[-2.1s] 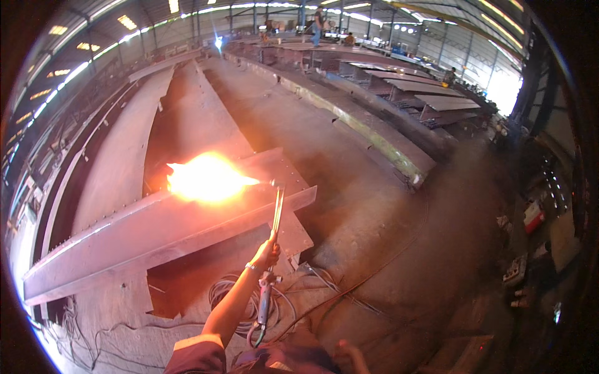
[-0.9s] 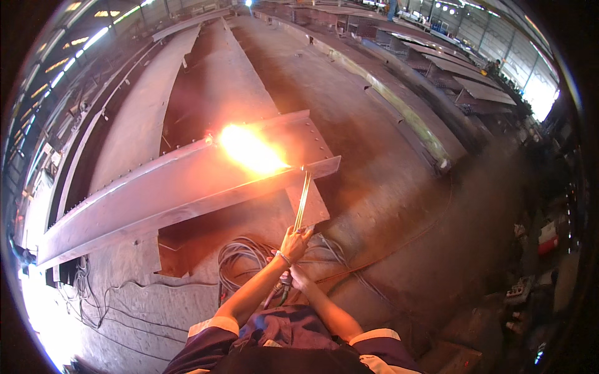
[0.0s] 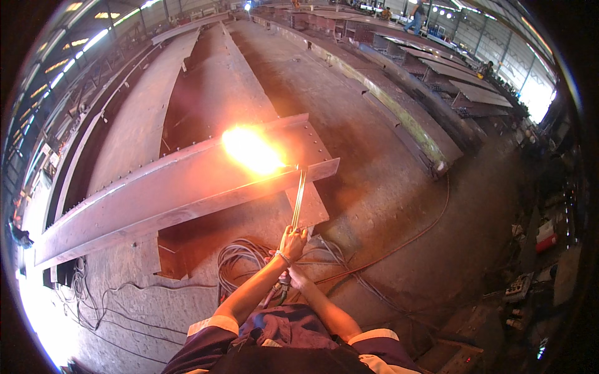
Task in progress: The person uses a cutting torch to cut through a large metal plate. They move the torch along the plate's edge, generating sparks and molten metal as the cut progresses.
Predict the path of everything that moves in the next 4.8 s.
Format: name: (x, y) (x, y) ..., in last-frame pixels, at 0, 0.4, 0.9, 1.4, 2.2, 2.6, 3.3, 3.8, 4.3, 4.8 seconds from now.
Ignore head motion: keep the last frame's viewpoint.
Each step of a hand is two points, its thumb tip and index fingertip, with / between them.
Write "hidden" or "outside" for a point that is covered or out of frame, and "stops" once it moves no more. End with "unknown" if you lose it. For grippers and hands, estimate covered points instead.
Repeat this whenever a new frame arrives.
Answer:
gas cutting torch: (292, 237) (289, 237) (296, 242) (298, 245) (298, 243) (297, 239) (297, 238) (299, 238) (303, 241) (304, 241)
right hand: (282, 255)/(270, 253) (281, 256)/(272, 256) (282, 264)/(285, 268) (284, 265)/(287, 269) (284, 264)/(285, 270) (283, 259)/(277, 260) (283, 256)/(274, 254) (284, 262)/(286, 267) stops

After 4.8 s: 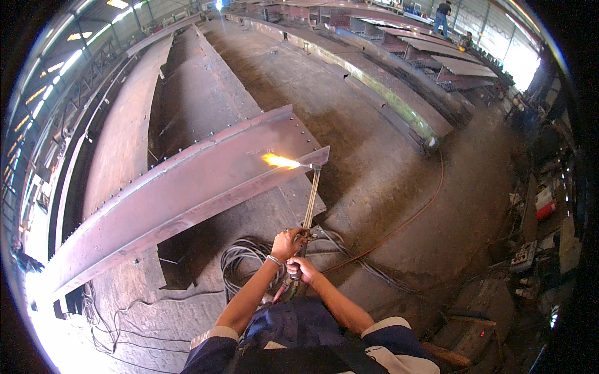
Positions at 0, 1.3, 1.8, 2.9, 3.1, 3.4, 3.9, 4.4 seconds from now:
left hand: (306, 238)/(304, 230) (318, 238)/(317, 224) (314, 237)/(311, 234) (313, 237)/(310, 235) (313, 237)/(311, 231) (310, 239)/(310, 225) (309, 237)/(306, 228) (316, 239)/(309, 225)

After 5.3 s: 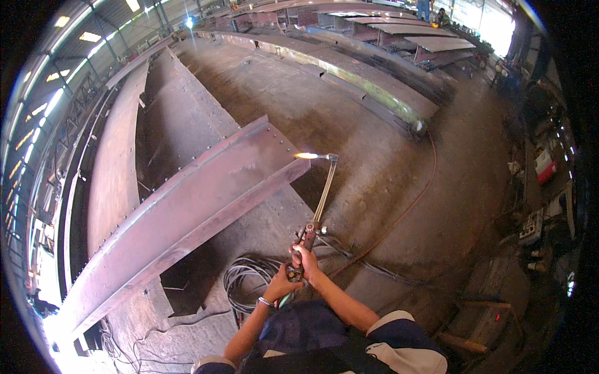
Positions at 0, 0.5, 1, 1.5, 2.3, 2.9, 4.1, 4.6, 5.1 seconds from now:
gas cutting torch: (312, 228) (309, 216) (292, 203) (287, 207) (277, 202) (303, 218) (285, 221) (279, 208) (277, 210)
left hand: (303, 286)/(285, 265) (296, 271)/(289, 258) (263, 250)/(264, 240) (250, 246)/(252, 236) (245, 245)/(247, 232) (246, 212)/(251, 211) (306, 200)/(302, 202) (297, 199)/(295, 201) (296, 203)/(294, 202)
right hand: (295, 247)/(293, 243) (292, 231)/(291, 234) (275, 206)/(273, 205) (267, 207)/(266, 215) (256, 203)/(256, 209) (284, 220)/(285, 223) (276, 220)/(272, 222) (267, 207)/(262, 209) (266, 209)/(260, 212)

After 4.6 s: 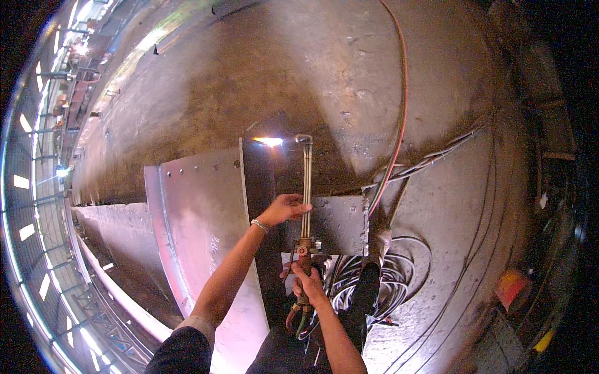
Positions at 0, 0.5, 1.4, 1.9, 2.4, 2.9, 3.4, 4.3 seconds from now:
gas cutting torch: (305, 245) (307, 249) (300, 245) (294, 245) stops
left hand: (309, 206)/(306, 203) (314, 211)/(308, 209) (303, 217)/(299, 215) (299, 218)/(296, 215) (297, 220)/(296, 212) (298, 220)/(295, 208) stops
right hand: (294, 266)/(292, 272) (295, 268)/(294, 275) (302, 257)/(291, 271) (284, 276)/(281, 276) stops

